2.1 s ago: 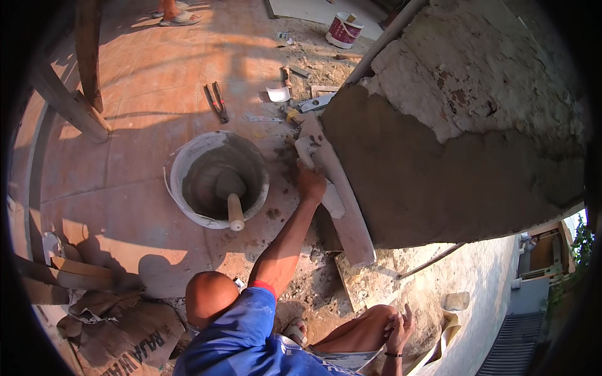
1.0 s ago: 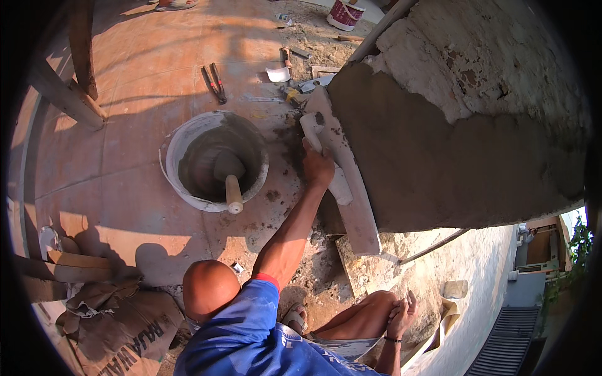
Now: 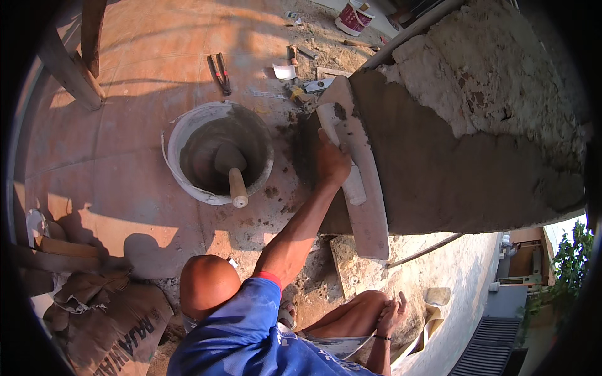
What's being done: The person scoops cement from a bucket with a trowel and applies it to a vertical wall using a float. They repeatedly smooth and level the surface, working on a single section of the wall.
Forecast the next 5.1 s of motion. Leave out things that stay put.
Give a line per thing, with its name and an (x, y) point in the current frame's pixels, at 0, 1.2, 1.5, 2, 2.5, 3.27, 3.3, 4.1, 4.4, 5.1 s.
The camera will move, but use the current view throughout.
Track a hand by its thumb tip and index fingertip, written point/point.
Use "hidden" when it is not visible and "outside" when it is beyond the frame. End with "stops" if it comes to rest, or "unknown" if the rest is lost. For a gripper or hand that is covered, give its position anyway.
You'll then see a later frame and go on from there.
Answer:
long plastering float with white handle: (361, 164) (382, 179) (351, 189) (350, 167) (346, 159) (351, 153) (353, 151) (372, 156) (381, 175) (386, 180)
left hand: (341, 143)/(315, 127) (366, 163)/(342, 146) (332, 169)/(315, 159) (331, 145)/(309, 130) (325, 135)/(302, 126) (332, 128)/(307, 115) (335, 127)/(309, 112) (353, 136)/(327, 117) (368, 165)/(341, 140) (374, 169)/(349, 143)
right hand: (395, 299)/(399, 293) (392, 293)/(396, 287) (394, 297)/(397, 291) (394, 299)/(397, 293) (396, 295)/(400, 289) (394, 289)/(397, 283) (395, 291)/(397, 286) (397, 290)/(401, 284) (394, 283)/(397, 277) (395, 285)/(398, 279)

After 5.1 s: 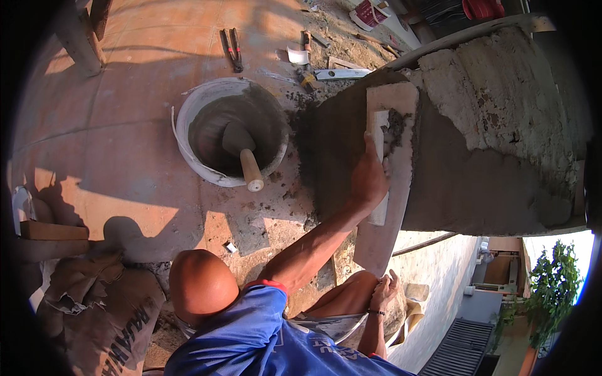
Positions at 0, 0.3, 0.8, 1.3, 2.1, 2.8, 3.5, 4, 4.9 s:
long plastering float with white handle: (394, 177) (363, 164) (385, 186) (342, 153) (332, 201) (332, 198) (338, 191) (351, 166) (363, 186)
left hand: (383, 165)/(362, 137) (347, 142)/(322, 127) (374, 179)/(354, 152) (325, 128)/(304, 117) (322, 188)/(302, 175) (317, 176)/(300, 164) (325, 166)/(308, 154) (337, 137)/(316, 123) (353, 152)/(331, 136)
right hand: (388, 276)/(390, 271) (387, 281)/(390, 274) (385, 273)/(388, 267) (388, 282)/(392, 275) (389, 289)/(390, 283) (345, 266)/(348, 271) (350, 263)/(350, 268) (358, 247)/(359, 252) (372, 264)/(373, 269)

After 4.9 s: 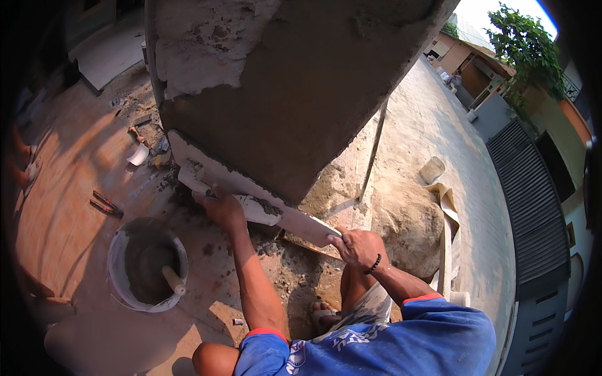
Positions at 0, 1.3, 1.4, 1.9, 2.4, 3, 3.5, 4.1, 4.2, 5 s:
long plastering float with white handle: (250, 196) (243, 169) (237, 158) (236, 160) (236, 155) (243, 152) (250, 164) (248, 179) (253, 190) (233, 168)
left hand: (215, 184)/(196, 190) (204, 164)/(186, 171) (197, 146)/(182, 152) (197, 148)/(177, 159) (196, 145)/(173, 153) (194, 137)/(179, 147) (204, 152)/(184, 160) (211, 169)/(191, 178) (224, 184)/(205, 192) (195, 161)/(178, 170)
right hand: (332, 236)/(340, 236) (334, 216)/(340, 217) (323, 202)/(334, 208) (329, 202)/(339, 208) (334, 202)/(342, 209) (336, 196)/(349, 206) (349, 209)/(355, 215) (338, 223)/(344, 223) (341, 232)/(346, 231) (320, 198)/(333, 206)

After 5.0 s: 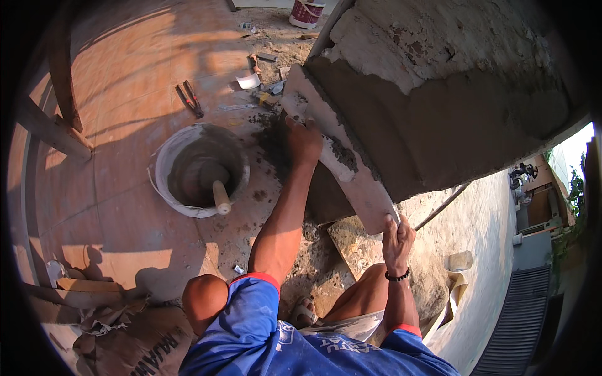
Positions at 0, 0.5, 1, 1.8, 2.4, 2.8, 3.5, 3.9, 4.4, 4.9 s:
long plastering float with white handle: (339, 148) (336, 153) (357, 165) (309, 155) (321, 149) (324, 155) (320, 146) (324, 153) (349, 142) (320, 158)
left hand: (308, 120)/(285, 117) (310, 131)/(287, 128) (336, 151)/(309, 142) (288, 136)/(271, 132) (297, 130)/(276, 127) (305, 136)/(283, 131) (298, 129)/(277, 127) (306, 134)/(282, 130) (333, 125)/(305, 116) (300, 139)/(280, 134)
right hand: (389, 216)/(392, 229) (381, 228)/(380, 238) (392, 262)/(397, 266) (400, 283)/(400, 282) (401, 282)/(401, 280) (397, 270)/(397, 269) (404, 275)/(402, 274) (399, 265)/(399, 265) stops

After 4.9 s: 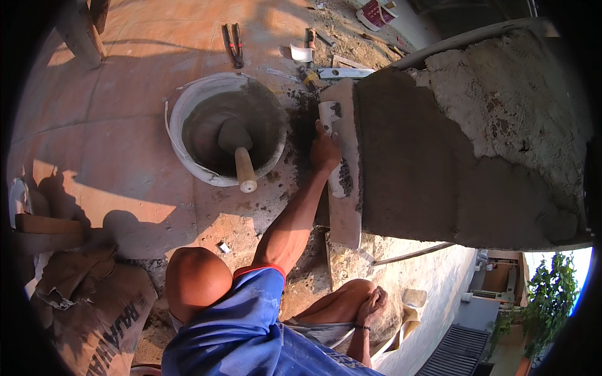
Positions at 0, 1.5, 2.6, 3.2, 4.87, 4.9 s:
long plastering float with white handle: (345, 162) (363, 182) (347, 183) (349, 185) (343, 204) (341, 202)
left hand: (334, 135)/(314, 121) (353, 167)/(334, 148) (338, 162)/(318, 147) (339, 164)/(319, 148) (335, 186)/(317, 170) (331, 182)/(314, 166)
right hand: (378, 290)/(377, 290) (379, 290)/(378, 289) (380, 293)/(381, 293) (382, 295)/(382, 295) (384, 305)/(384, 306) (384, 304)/(384, 305)

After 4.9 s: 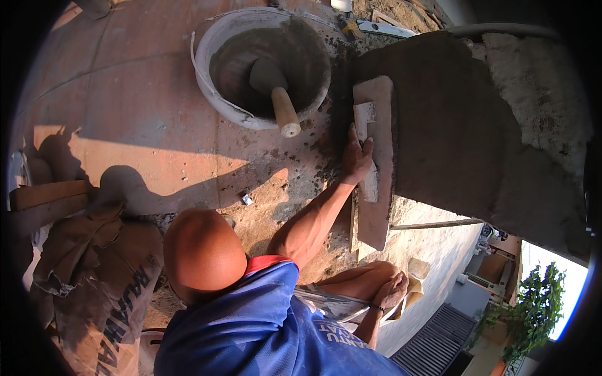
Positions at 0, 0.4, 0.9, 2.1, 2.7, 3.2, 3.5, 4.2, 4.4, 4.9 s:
long plastering float with white handle: (378, 162) (390, 183) (374, 185) (459, 194) (472, 196) (511, 207) (528, 204) (413, 191) (432, 198) (536, 218)
left hand: (371, 138)/(353, 120) (383, 173)/(369, 152) (368, 169)/(352, 152) (466, 164)/(451, 137) (485, 161)/(469, 135) (544, 167)/(532, 136) (564, 159)/(551, 126) (417, 165)/(401, 144) (437, 181)/(420, 151) (559, 189)/(556, 149)
right hand: (402, 274)/(401, 274) (401, 277)/(400, 277) (400, 276)/(398, 276) (392, 272)/(392, 272) (390, 268)/(391, 267) (393, 273)/(393, 269) (393, 271)/(394, 269) (390, 268)/(393, 265) (392, 268)/(393, 267) (397, 270)/(398, 268)

